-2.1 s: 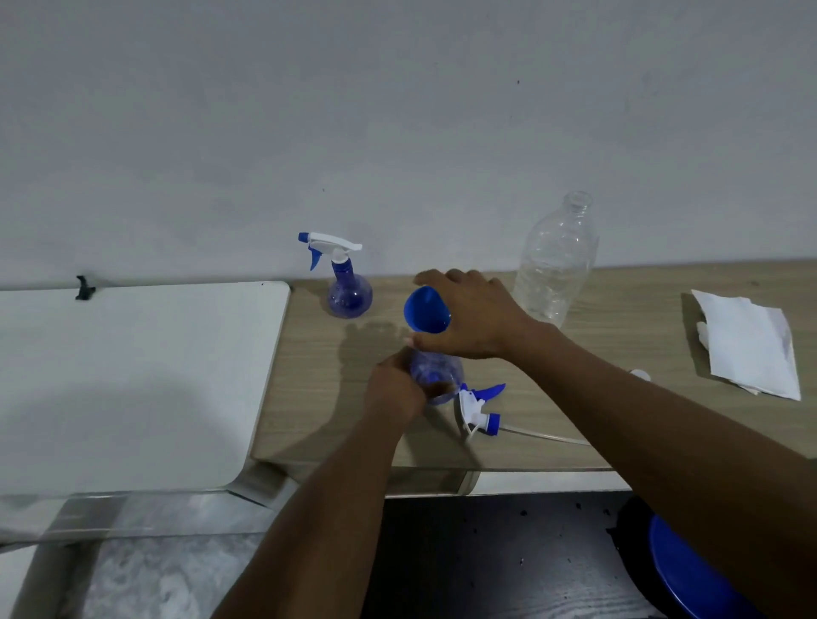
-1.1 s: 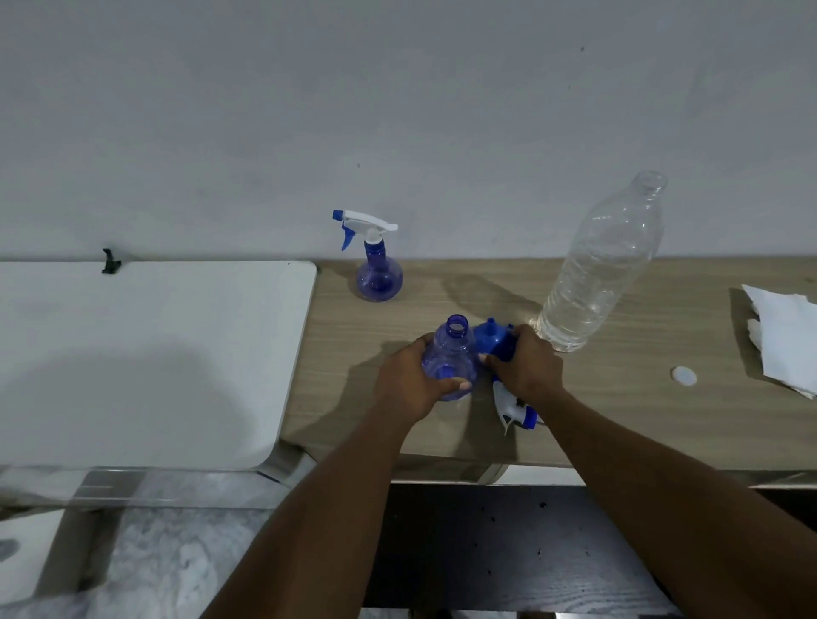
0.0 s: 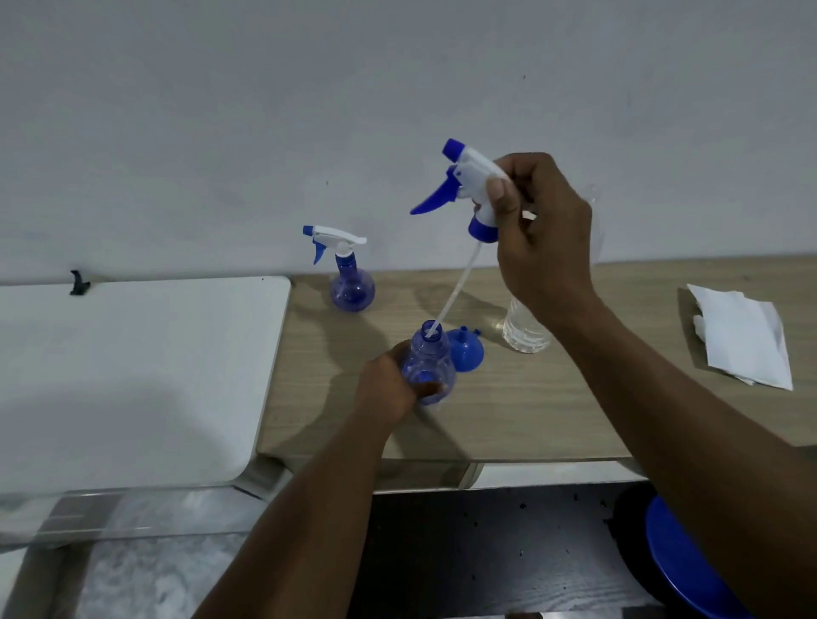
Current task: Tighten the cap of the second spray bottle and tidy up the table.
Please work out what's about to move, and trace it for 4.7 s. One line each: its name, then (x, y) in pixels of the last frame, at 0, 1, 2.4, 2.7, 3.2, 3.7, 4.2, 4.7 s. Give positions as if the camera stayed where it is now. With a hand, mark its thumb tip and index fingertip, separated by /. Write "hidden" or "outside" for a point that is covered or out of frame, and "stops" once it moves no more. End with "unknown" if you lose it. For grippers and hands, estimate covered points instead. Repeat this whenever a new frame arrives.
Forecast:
tall translucent blue spray bottle: (429, 365) (430, 368) (437, 373) (440, 376) (441, 376) (498, 425) (530, 461) (527, 446)
white and blue spray head with tube: (472, 182) (409, 302) (417, 305) (423, 306) (428, 308) (445, 328) (443, 378) (441, 365)
left hand: (443, 390)/(428, 351) (446, 388)/(421, 351) (452, 391)/(427, 359) (457, 393)/(427, 360) (458, 392)/(431, 359) (499, 438)/(485, 410) (312, 403)/(310, 393) (316, 401)/(318, 388)
right hand: (504, 173)/(499, 177) (420, 330)/(410, 295) (423, 331)/(423, 293) (424, 331)/(430, 295) (430, 339)/(437, 299) (426, 338)/(422, 327) (435, 389)/(443, 405) (434, 374)/(445, 391)

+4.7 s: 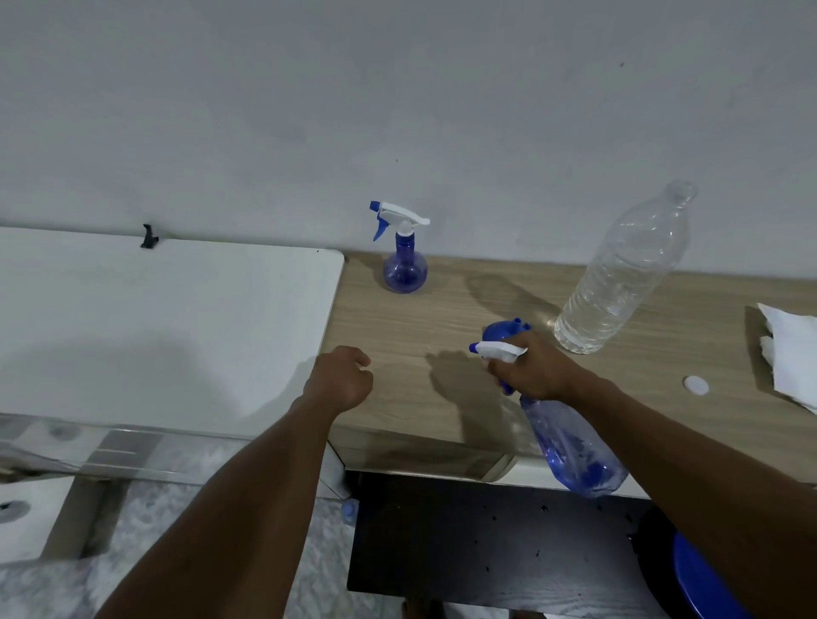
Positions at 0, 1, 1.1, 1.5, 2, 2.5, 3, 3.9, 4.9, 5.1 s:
tall translucent blue spray bottle: (573, 445) (483, 249) (485, 259) stops
white and blue spray head with tube: (498, 352) (491, 181) (487, 197) stops
large clear water bottle: (625, 271) (625, 271) (625, 271) (625, 271) (625, 271) (625, 271) (604, 261) (665, 286) (660, 293) (713, 289)
white bottle cap: (696, 384) (696, 384) (696, 384) (696, 384) (696, 384) hidden hidden (780, 203) (795, 206) (790, 206)
left hand: (366, 374)/(367, 362) (430, 295)/(430, 285) (437, 301)/(435, 289) (458, 311)/(457, 294) (477, 341)/(476, 325) (572, 328)/(555, 294) (640, 301)/(585, 256) (721, 319)/(631, 281) (716, 327)/(633, 284) (643, 344)/(588, 289)
right hand: (488, 361)/(498, 379) (498, 188)/(499, 183) (499, 203)/(498, 196) (502, 204)/(509, 179) (551, 326)/(546, 319) (639, 365)/(637, 362) (655, 395)/(651, 365) (745, 208)/(715, 190) (725, 214)/(731, 204) (715, 275)/(723, 218)

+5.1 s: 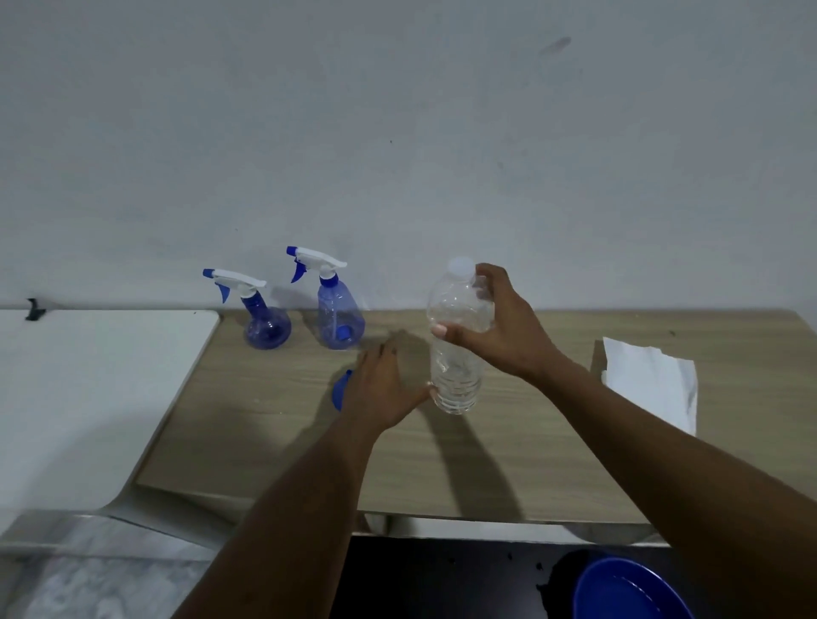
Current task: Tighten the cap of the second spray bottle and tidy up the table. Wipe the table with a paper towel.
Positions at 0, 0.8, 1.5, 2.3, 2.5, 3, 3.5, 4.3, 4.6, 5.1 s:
blue funnel: (342, 391) (392, 326) stops
large clear water bottle: (458, 338) (467, 271) stops
white bottle cap: (461, 267) (470, 186) (463, 197) stops
white paper towel sheet: (652, 383) (652, 383) (652, 383) (659, 392) (657, 393) (621, 379) (537, 371) (288, 422) (260, 431) (233, 325)
left hand: (441, 390)/(401, 338) (379, 314)/(377, 312) (397, 313)/(394, 300) (631, 399)/(612, 401) (619, 391)/(616, 401) (580, 353)/(574, 366) (533, 332)/(501, 335) (255, 407)/(251, 392) (239, 414)/(237, 404) (197, 336)/(201, 328)
right hand: (436, 328)/(470, 272) (438, 290)/(482, 259) (437, 301)/(485, 270) (702, 402)/(700, 392) (697, 402)/(693, 395) (668, 394)/(664, 388) (630, 367)/(634, 362) (343, 392)/(331, 384) (307, 415)/(305, 409) (275, 320)/(276, 317)

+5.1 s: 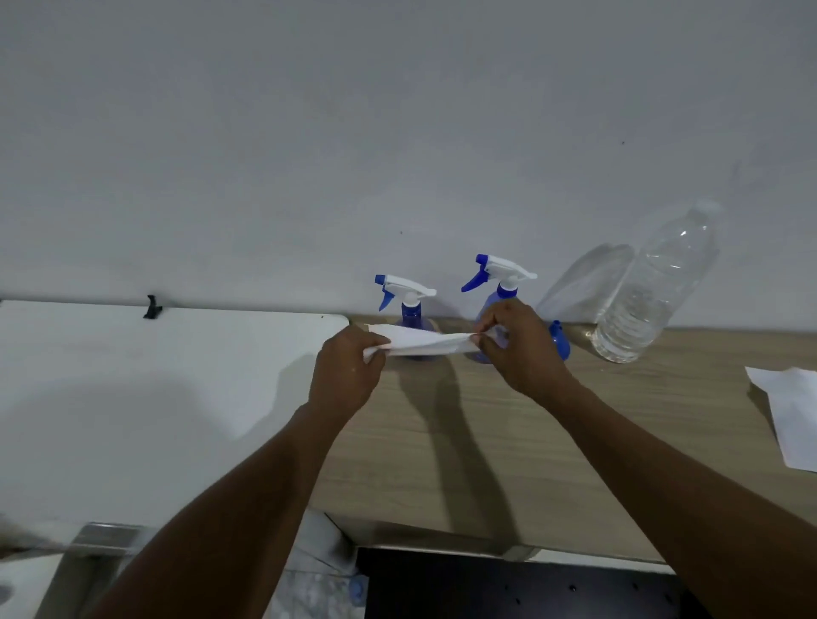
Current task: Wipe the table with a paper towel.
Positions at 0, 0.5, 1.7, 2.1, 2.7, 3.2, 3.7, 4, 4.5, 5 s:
white paper towel sheet: (424, 341) (417, 406) (507, 382) (564, 380) (680, 386) (727, 430) (577, 423) (449, 399) (427, 399) (361, 426)
left hand: (381, 351)/(382, 342) (362, 441)/(371, 412) (426, 418)/(428, 416) (484, 437)/(484, 431) (556, 449)/(557, 442) (550, 463)/(549, 462) (419, 462)/(425, 463) (320, 452)/(327, 454) (302, 440)/(308, 443) (298, 450)/(305, 453)
right hand: (475, 338)/(480, 334) (459, 429)/(456, 419) (487, 409)/(493, 377) (521, 407)/(527, 376) (633, 398)/(635, 372) (646, 432)/(685, 417) (509, 426)/(561, 411) (396, 413)/(448, 389) (384, 414)/(439, 390) (335, 459)/(378, 411)

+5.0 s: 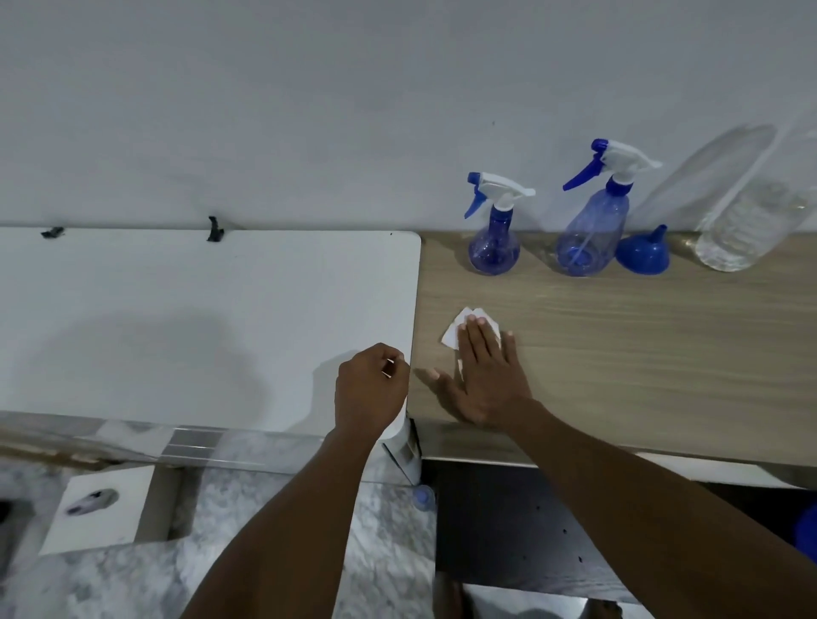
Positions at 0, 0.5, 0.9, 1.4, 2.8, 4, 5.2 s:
white paper towel sheet: (470, 332) (471, 370) (569, 392) (816, 390) (583, 397) (814, 470) outside
left hand: (398, 360)/(405, 362) (431, 372)/(437, 375) (514, 389)/(516, 390) (727, 391)/(725, 394) (455, 403)/(462, 408) (663, 399)/(657, 412) outside
right hand: (435, 368)/(466, 325) (447, 431)/(456, 367) (565, 459)/(550, 389) (804, 447)/(788, 383) (514, 411)/(573, 390) (816, 483)/(793, 489) outside

